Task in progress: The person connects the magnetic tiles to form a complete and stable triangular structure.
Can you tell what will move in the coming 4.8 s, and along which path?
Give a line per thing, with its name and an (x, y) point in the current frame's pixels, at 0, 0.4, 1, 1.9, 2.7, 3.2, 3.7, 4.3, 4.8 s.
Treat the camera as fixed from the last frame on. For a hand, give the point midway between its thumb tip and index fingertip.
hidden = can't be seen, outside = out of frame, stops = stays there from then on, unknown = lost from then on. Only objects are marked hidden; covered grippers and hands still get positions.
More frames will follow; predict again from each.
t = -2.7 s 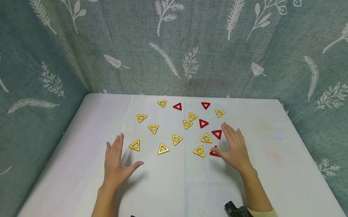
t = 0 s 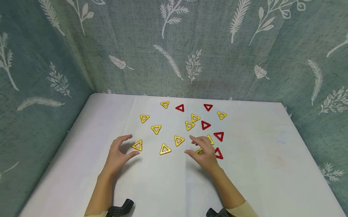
yellow triangular magnetic tile: (138, 145) (138, 145) (138, 145) (140, 145) (151, 149) (154, 149) stops
left hand: (132, 144) (132, 145) (132, 145) (134, 146) (145, 149) (148, 148) (146, 148) (150, 150) (152, 149)
right hand: (182, 144) (176, 146) (164, 150) (162, 150) (160, 149) (160, 149) (165, 143) (177, 139) (176, 139)

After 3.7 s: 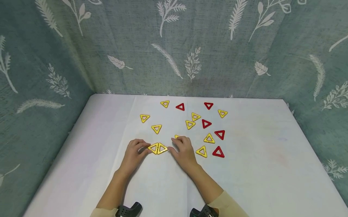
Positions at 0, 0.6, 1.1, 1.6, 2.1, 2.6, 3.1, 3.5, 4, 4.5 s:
yellow triangular magnetic tile: (154, 148) (155, 147) (155, 147) (156, 147) (156, 145) (158, 144) (158, 145) (159, 143) (159, 142) (162, 139)
yellow triangular magnetic tile: (178, 137) (179, 140) (178, 140) (178, 140) (177, 141) (176, 140) (173, 144) (171, 146) (172, 145) (171, 148)
left hand: (147, 148) (150, 150) (153, 149) (154, 148) (150, 148) (150, 147) (151, 146) (151, 145) stops
right hand: (165, 143) (178, 138) (176, 139) (175, 139) (175, 140) (174, 140) (171, 143) (172, 144) (172, 145) (171, 149)

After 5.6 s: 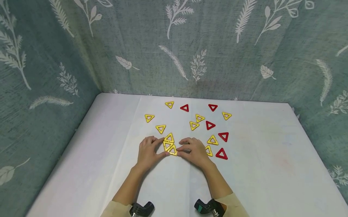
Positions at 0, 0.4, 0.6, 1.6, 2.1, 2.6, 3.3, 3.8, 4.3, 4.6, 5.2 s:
yellow triangular magnetic tile: (170, 139) (173, 140) (173, 141) (176, 141) stops
yellow triangular magnetic tile: (161, 128) (161, 128) (161, 128) (161, 128) (161, 128) (161, 133) (161, 143) stops
left hand: (163, 146) (164, 147) (164, 147) (155, 129) (156, 128) (155, 133) (154, 142) stops
right hand: (173, 151) (173, 145) (171, 144) (174, 144) (174, 141) stops

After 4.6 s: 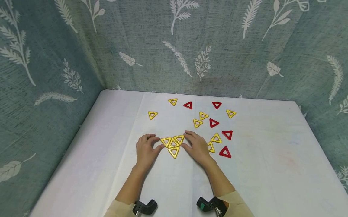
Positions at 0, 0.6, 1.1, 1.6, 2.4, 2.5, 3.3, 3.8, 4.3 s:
yellow triangular magnetic tile: (174, 151) (174, 151) (174, 153) (174, 155) (174, 155) (173, 154) (171, 145) (169, 144) (168, 144)
left hand: (158, 142) (158, 142) (160, 141) (161, 142) (164, 144) (165, 145) (169, 137) (163, 146) (161, 146)

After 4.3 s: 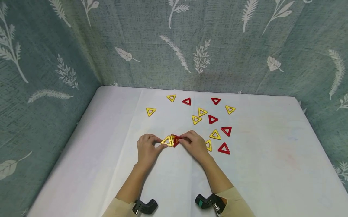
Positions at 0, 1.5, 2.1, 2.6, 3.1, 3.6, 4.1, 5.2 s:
left hand: (160, 144) (168, 137) (168, 138) stops

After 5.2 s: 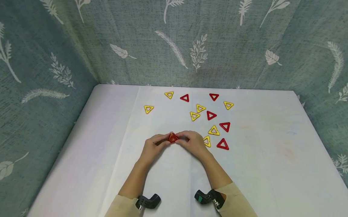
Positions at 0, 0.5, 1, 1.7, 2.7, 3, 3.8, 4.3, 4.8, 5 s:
yellow triangular magnetic tile: (173, 137) (173, 137) (173, 135) (167, 136) (152, 141) (148, 141) (137, 142) (128, 137) (124, 129) (124, 128)
yellow triangular magnetic tile: (172, 139) (172, 139) (171, 136) (166, 138) (151, 141) (147, 142) (136, 143) (126, 138) (122, 130) (122, 129)
left hand: (165, 138) (166, 138) (164, 139) (159, 140) (142, 143) (138, 145) (131, 144) (120, 140) (116, 132) (115, 131)
right hand: (172, 138) (171, 137) (172, 137) (166, 139) (152, 142) (148, 143) (139, 143) (128, 137) (125, 129) (125, 129)

